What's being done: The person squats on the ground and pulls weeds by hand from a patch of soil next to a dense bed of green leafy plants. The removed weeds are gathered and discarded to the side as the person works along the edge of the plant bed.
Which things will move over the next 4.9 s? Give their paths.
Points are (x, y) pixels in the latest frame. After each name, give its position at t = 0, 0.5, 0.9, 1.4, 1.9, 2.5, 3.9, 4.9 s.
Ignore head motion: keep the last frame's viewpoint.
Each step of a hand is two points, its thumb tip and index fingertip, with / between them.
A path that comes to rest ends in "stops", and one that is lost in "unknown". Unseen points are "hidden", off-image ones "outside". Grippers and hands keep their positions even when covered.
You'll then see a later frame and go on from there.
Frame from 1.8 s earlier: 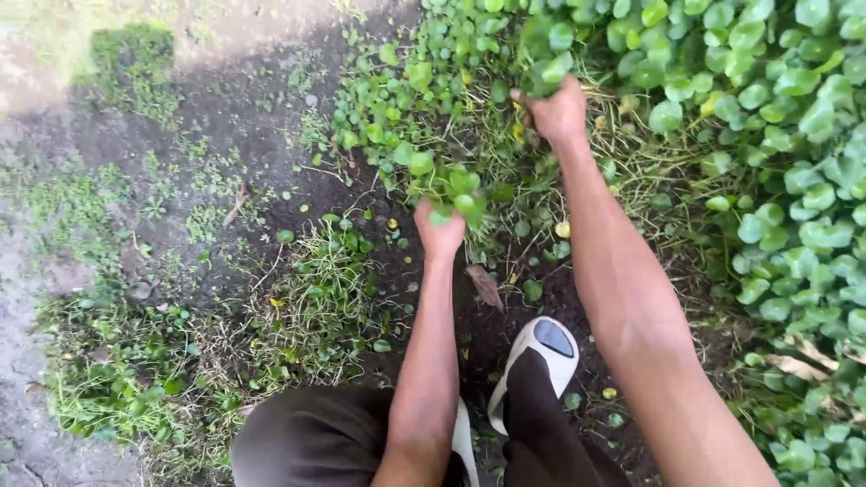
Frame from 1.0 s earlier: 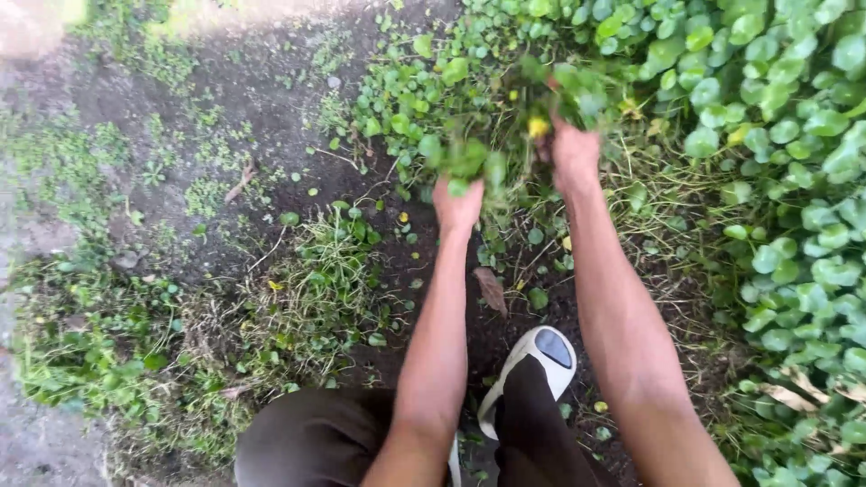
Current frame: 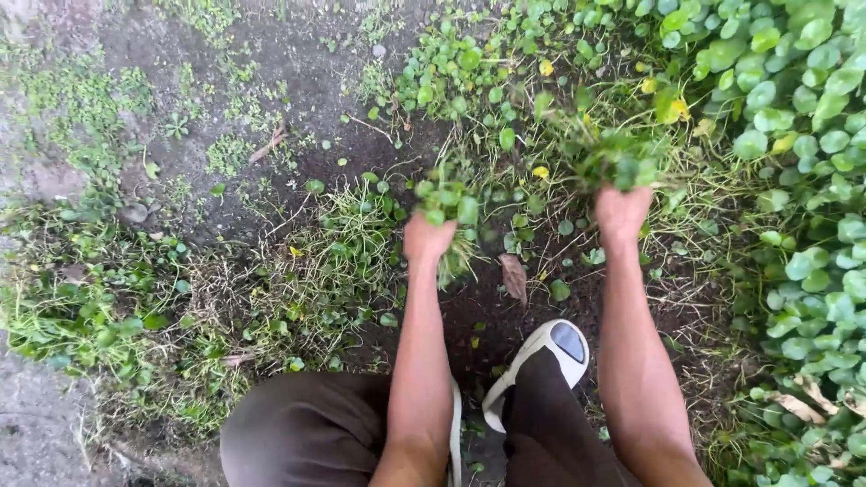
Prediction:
bunch of round-leaved green weeds: (447, 203) (457, 76) (406, 86) (456, 130) (495, 84) (547, 137) (563, 183) (538, 206)
bunch of green weeds with pale stems: (618, 157) (600, 151) (600, 160) (599, 166) (604, 166) (649, 184) (662, 210) (659, 199)
left hand: (454, 226)/(441, 215) (474, 113)/(453, 106) (422, 104)/(385, 76) (459, 154)/(445, 130) (500, 118)/(474, 87) (538, 172)/(522, 138) (572, 210)/(567, 177) (525, 227)/(531, 204)
right hand: (591, 168)/(599, 159) (579, 172)/(581, 172) (587, 181)/(585, 178) (586, 175)/(585, 182) (594, 183)/(587, 176) (628, 198)/(627, 189) (659, 220)/(668, 207) (619, 220)/(636, 209)

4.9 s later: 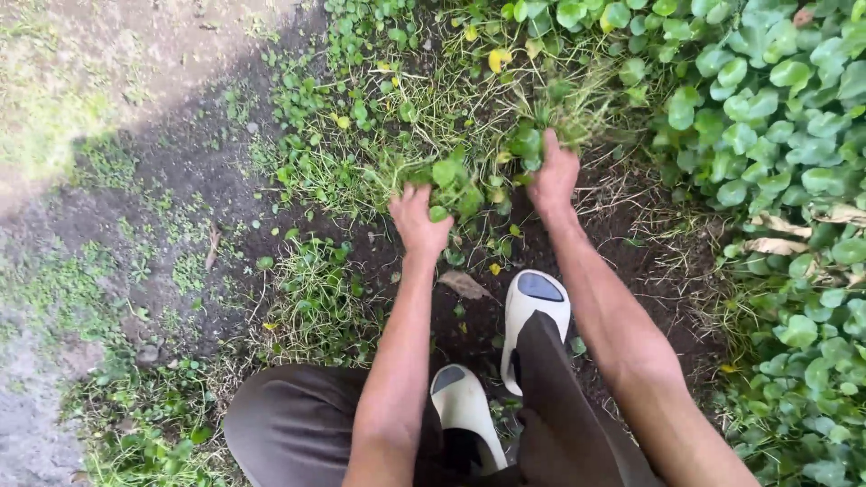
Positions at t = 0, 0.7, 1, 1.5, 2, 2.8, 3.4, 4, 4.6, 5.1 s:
bunch of round-leaved green weeds: (447, 187) outside (484, 113) outside (397, 50) (374, 30) (406, 20) outside outside (484, 11)
bunch of green weeds with pale stems: (552, 124) (617, 157) (587, 79) (563, 69) (564, 76) (556, 75) (556, 74) (556, 70) (562, 80) (565, 86)
left hand: (445, 210)/(440, 188) (552, 36)/(551, 21) (500, 133)/(495, 119) outside (401, 39)/(377, 22) (397, 34)/(377, 21) (432, 41)/(411, 35) (419, 31)/(392, 3) (460, 15)/outside (498, 40)/outside
right hand: (530, 161)/(537, 144) (589, 162)/(609, 144) (568, 105)/(588, 72) (520, 93)/(566, 63) (524, 96)/(567, 76) (522, 108)/(563, 78) (527, 108)/(563, 81) (522, 96)/(564, 77) (520, 121)/(550, 78) (517, 114)/(546, 79)

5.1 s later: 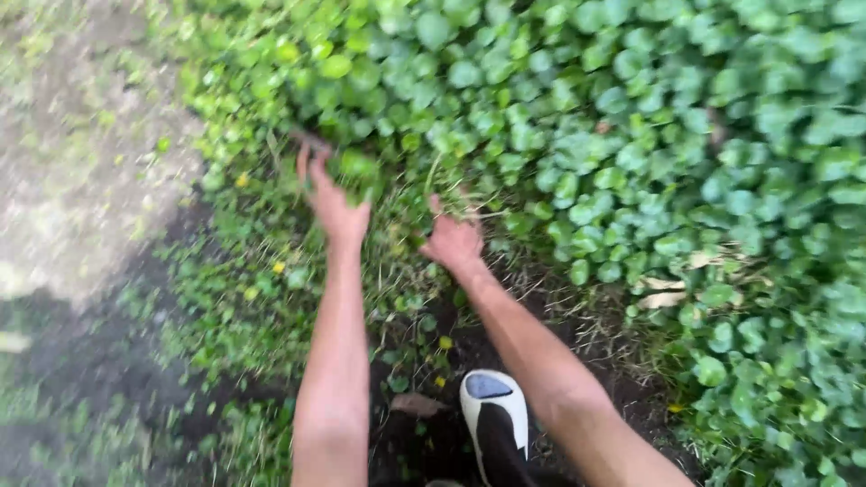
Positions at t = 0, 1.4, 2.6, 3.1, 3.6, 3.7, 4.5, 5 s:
bunch of round-leaved green weeds: (352, 173) (449, 291) (450, 248) (531, 230) (557, 222) (546, 211) (558, 236) (396, 266)
bunch of green weeds with pale stems: (447, 206) (473, 145) (588, 238) (665, 272) (645, 291) (648, 290) (601, 269) (578, 231)
left hand: (374, 189)/(320, 143) (462, 297)/(445, 279) (472, 251)/(443, 226) (527, 253)/(517, 242) (552, 240)/(538, 202) (557, 232)/(539, 207) (546, 246)/(545, 207) (420, 273)/(397, 262)
right hand: (413, 242)/(429, 202) (463, 191)/(470, 147) (562, 248)/(611, 231) (644, 278)/(695, 278) (621, 295)/(669, 296) (627, 291)/(677, 290) (585, 281)/(601, 266) (565, 248)/(574, 241)

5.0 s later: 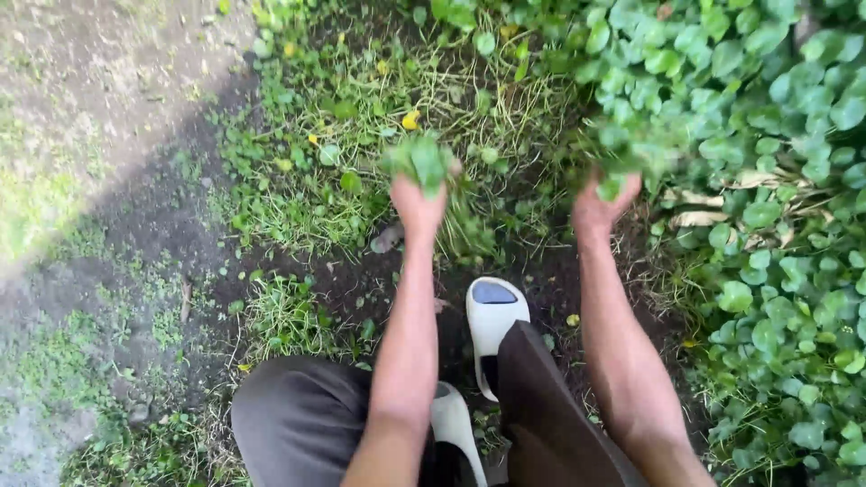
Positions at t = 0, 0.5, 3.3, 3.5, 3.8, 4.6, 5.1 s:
bunch of round-leaved green weeds: (425, 165) (495, 57) (307, 363) (338, 472) outside hidden hidden
bunch of green weeds with pale stems: (616, 160) (556, 124) (357, 205) (311, 356) hidden hidden hidden
tangle of thin weed stems and roots: hidden hidden hidden hidden hidden (492, 140) (515, 120)
left hand: (449, 184)/(428, 170) (502, 82)/(501, 90) (339, 371)/(342, 363) (343, 476)/(346, 468) (333, 471)/(332, 464) (546, 212)/(537, 155) (507, 151)/(511, 109)
right hand: (599, 177)/(610, 169) (516, 174)/(549, 118) (381, 212)/(373, 211) (338, 363)/(306, 337) (351, 236)/(344, 202) (591, 188)/(588, 181) (598, 190)/(591, 187)

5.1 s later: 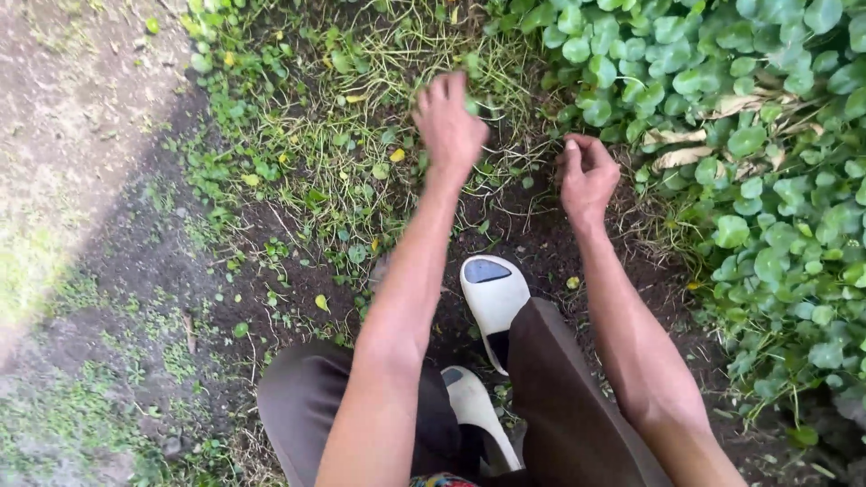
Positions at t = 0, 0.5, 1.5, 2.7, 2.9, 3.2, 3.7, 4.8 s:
tangle of thin weed stems and roots: (474, 84) (492, 89) (472, 105) (510, 146) (504, 170) (426, 109) (436, 79) (395, 91)
left hand: (471, 118)/(467, 72) (507, 111)/(510, 105) (470, 141)/(463, 145) (534, 184)/(525, 188) (501, 201)/(494, 195) (462, 116)/(434, 143) (427, 114)/(429, 123) (401, 133)/(388, 110)
right hand: (573, 145)/(565, 143) (539, 145)/(538, 136) (522, 125)/(530, 99) (516, 127)/(542, 142) (504, 130)/(515, 149) (557, 138)/(552, 165) (530, 147)/(553, 148) (480, 109)/(472, 122)

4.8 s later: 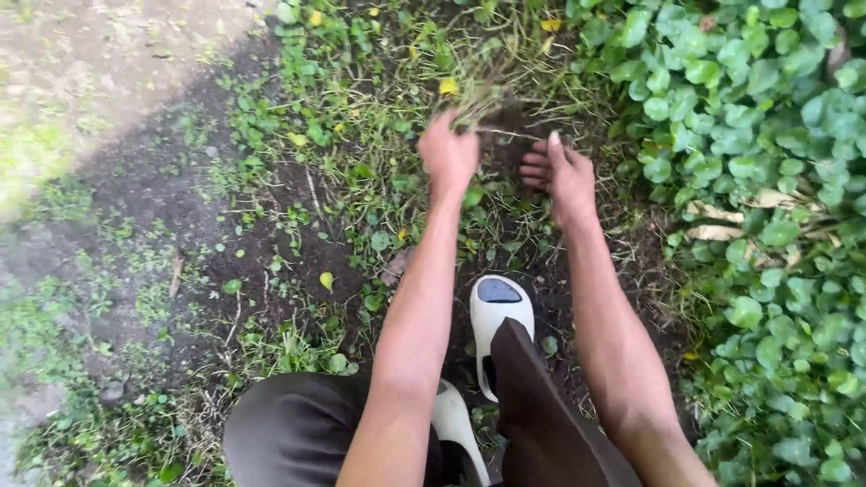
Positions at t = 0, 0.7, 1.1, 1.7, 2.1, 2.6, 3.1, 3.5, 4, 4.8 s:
left hand: (468, 138)/(461, 113) (442, 74)/(416, 36) (406, 69)/(410, 50) (332, 64)/(322, 49) (354, 54)/(321, 56) (369, 91)/(371, 93) (363, 65)/(354, 59) (362, 69)/(358, 76) (374, 49)/(355, 65) (386, 43)/(377, 75)
right hand: (552, 138)/(537, 148) (476, 133)/(516, 79) (471, 134)/(518, 82) (468, 134)/(516, 79) (466, 132)/(515, 78) (472, 136)/(518, 81) (467, 130)/(516, 77) (467, 130)/(518, 79) (465, 124)/(516, 73) (467, 132)/(516, 81)

